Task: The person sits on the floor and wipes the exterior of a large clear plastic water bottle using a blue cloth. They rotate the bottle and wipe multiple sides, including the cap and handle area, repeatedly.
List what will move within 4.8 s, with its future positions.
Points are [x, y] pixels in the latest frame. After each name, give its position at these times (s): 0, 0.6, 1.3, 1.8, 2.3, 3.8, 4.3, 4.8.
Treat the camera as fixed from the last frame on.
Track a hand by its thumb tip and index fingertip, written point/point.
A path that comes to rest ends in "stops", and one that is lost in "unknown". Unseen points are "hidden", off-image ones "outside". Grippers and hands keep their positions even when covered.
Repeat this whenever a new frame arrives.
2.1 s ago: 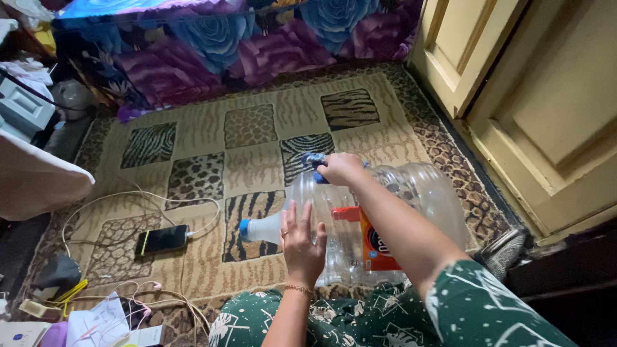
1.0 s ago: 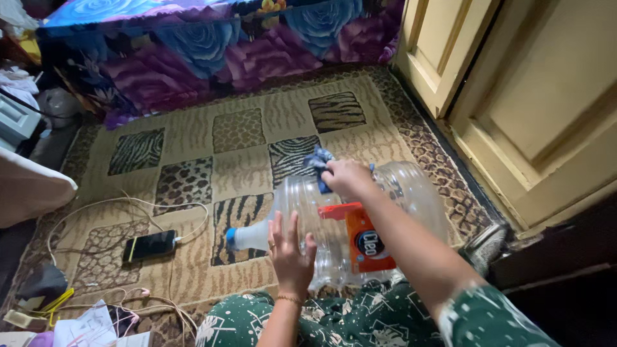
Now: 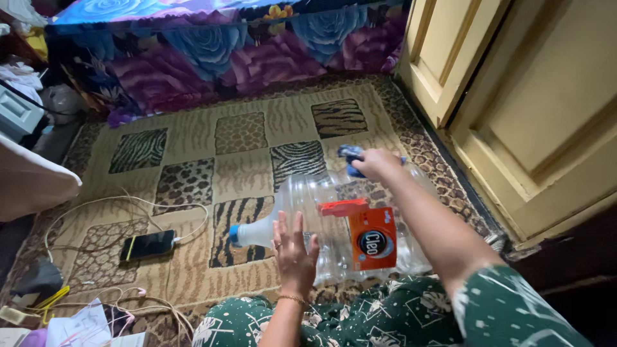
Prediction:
large clear plastic water bottle: [353, 224] [358, 216] [358, 219] [361, 217] [363, 219] [337, 223] [335, 210] [337, 221]
blue cloth: [353, 159] [394, 193] [350, 245] [314, 166] [368, 253] [374, 184] [382, 187] [379, 172]
left hand: [315, 237]/[299, 214] [315, 221]/[301, 200] [309, 201]/[292, 182] [310, 217]/[304, 197] [322, 209]/[306, 189] [329, 196]/[326, 179] [326, 177]/[325, 165] [328, 193]/[325, 179]
right hand: [355, 164]/[362, 163] [388, 209]/[394, 187] [346, 270]/[341, 247] [318, 170]/[321, 169] [361, 279]/[357, 260] [370, 199]/[378, 182] [381, 206]/[384, 190] [384, 180]/[381, 177]

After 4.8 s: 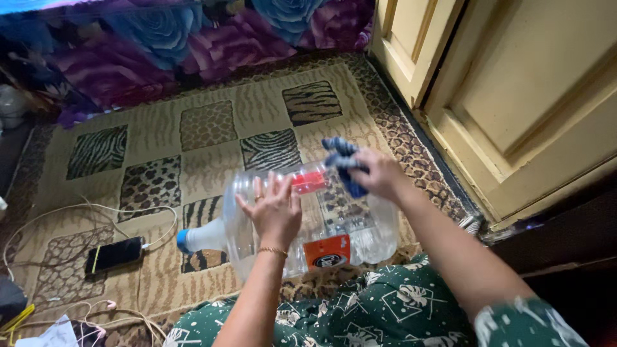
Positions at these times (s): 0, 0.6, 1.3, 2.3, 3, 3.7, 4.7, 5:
large clear plastic water bottle: [307, 220] [308, 224] [301, 168] [303, 192] [305, 198] [311, 200] [312, 200] [313, 215]
blue cloth: [347, 164] [323, 222] [285, 183] [302, 111] [337, 170] [323, 213] [364, 146] [298, 177]
left hand: [295, 191]/[292, 177] [235, 205]/[230, 190] [228, 190]/[232, 186] [266, 132]/[243, 127] [324, 122]/[294, 118] [328, 135]/[286, 111] [293, 152]/[272, 128] [305, 231]/[292, 196]
right hand: [353, 172]/[350, 169] [326, 254]/[318, 232] [294, 201]/[292, 194] [309, 125]/[311, 116] [338, 178]/[341, 158] [335, 239]/[329, 216] [360, 162]/[362, 146] [299, 211]/[307, 182]

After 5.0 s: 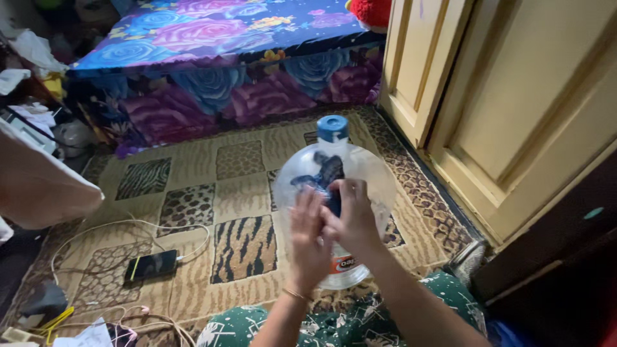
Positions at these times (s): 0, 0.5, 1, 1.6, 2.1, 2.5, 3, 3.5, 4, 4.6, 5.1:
large clear plastic water bottle: [335, 210] [331, 202] [334, 203] [335, 200] [338, 195] [335, 201] [337, 201] [340, 203] [344, 201] [342, 197] [346, 201]
blue cloth: [324, 179] [313, 182] [301, 150] [314, 140] [290, 196] [300, 146] [295, 205] [290, 155] [311, 180] [337, 204] [298, 158]
left hand: [327, 221]/[319, 193] [340, 208]/[323, 181] [299, 151]/[301, 147] [315, 149]/[314, 143] [307, 213]/[298, 192] [301, 159]/[300, 149] [323, 222]/[303, 200] [298, 159]/[293, 149] [325, 199]/[316, 183] [353, 224]/[344, 200] [307, 168]/[306, 158]
right hand: [322, 208]/[330, 185] [330, 144]/[332, 134] [332, 157]/[341, 142] [332, 157]/[339, 138] [330, 155]/[338, 141] [330, 153]/[339, 140] [328, 153]/[336, 139] [327, 153]/[342, 141] [329, 151]/[347, 128] [329, 153]/[355, 132] [336, 150]/[358, 131]

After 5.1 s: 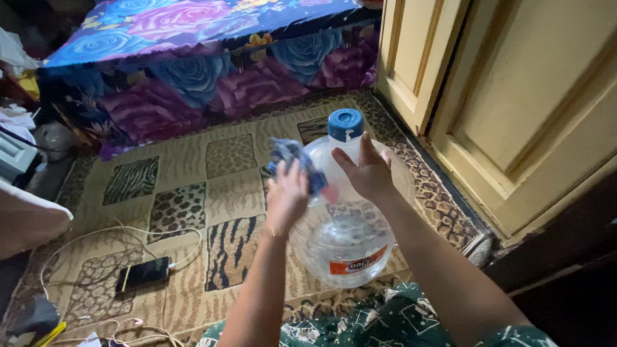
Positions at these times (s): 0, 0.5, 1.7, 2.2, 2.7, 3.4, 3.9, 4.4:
large clear plastic water bottle: [348, 210] [344, 212] [344, 210] [345, 223] [339, 208] [342, 204] stops
blue cloth: [293, 164] [316, 143] [283, 165] [362, 206] [382, 182] [386, 183] [368, 148] [376, 213]
left hand: [303, 175]/[302, 163] [316, 152]/[318, 148] [290, 169]/[287, 161] [368, 216]/[365, 188] [323, 188]/[298, 165] [323, 192]/[299, 170] stops
right hand: [335, 155]/[359, 130] [339, 161]/[348, 144] [334, 161]/[361, 131] [395, 189]/[389, 167] [388, 196]/[382, 177] [392, 197]/[387, 174] [354, 133]/[344, 129] [384, 229]/[377, 209]

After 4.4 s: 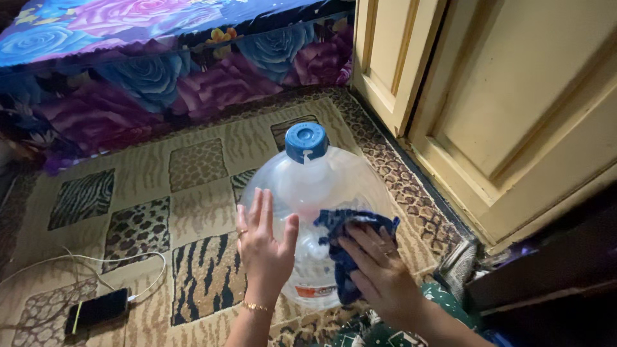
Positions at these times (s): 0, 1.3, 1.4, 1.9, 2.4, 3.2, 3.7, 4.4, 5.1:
large clear plastic water bottle: [317, 227] [317, 225] [316, 224] [316, 224] [312, 227] [320, 236] [314, 237] [327, 239] [335, 239]
blue cloth: [352, 241] [342, 164] [342, 151] [333, 230] [358, 167] [316, 182] [319, 196] [355, 187] [304, 229]
left hand: [295, 219]/[269, 192] [300, 211]/[271, 187] [300, 211]/[271, 187] [294, 208]/[271, 186] [332, 157]/[298, 143] [226, 240]/[223, 234] [221, 255]/[226, 253] [235, 249]/[251, 250] [266, 215]/[262, 202]
right hand: [360, 257]/[352, 237] [339, 147]/[334, 139] [336, 135]/[333, 133] [322, 259]/[319, 225] [360, 165]/[360, 150] [312, 173]/[314, 163] [307, 202]/[307, 193] [351, 193]/[360, 175] [291, 253]/[284, 226]

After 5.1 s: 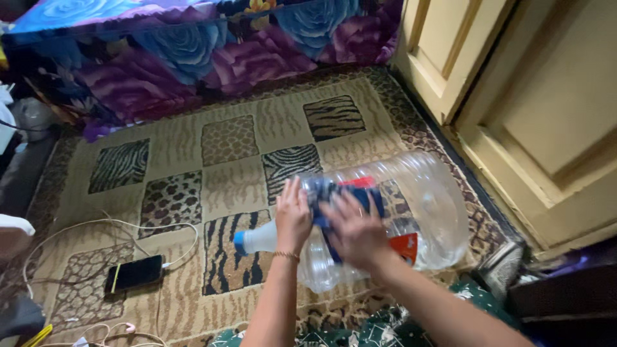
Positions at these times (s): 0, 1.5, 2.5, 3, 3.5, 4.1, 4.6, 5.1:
large clear plastic water bottle: [371, 220] [372, 230] [329, 253] [324, 228] [333, 264] [324, 243] [327, 268] [334, 263]
blue cloth: [343, 207] [377, 191] [367, 178] [393, 252] [364, 190] [391, 268] [344, 196] [376, 214]
left hand: [302, 191]/[297, 178] [318, 201]/[305, 183] [318, 233]/[306, 209] [338, 189]/[324, 172] [347, 254]/[329, 227] [338, 216]/[323, 194] [351, 254]/[327, 228] [348, 252]/[320, 226]
right hand: [329, 231]/[323, 203] [378, 213]/[363, 196] [366, 174]/[365, 169] [389, 276]/[386, 256] [359, 190]/[361, 189] [380, 296]/[379, 265] [334, 197]/[343, 194] [381, 231]/[369, 209]

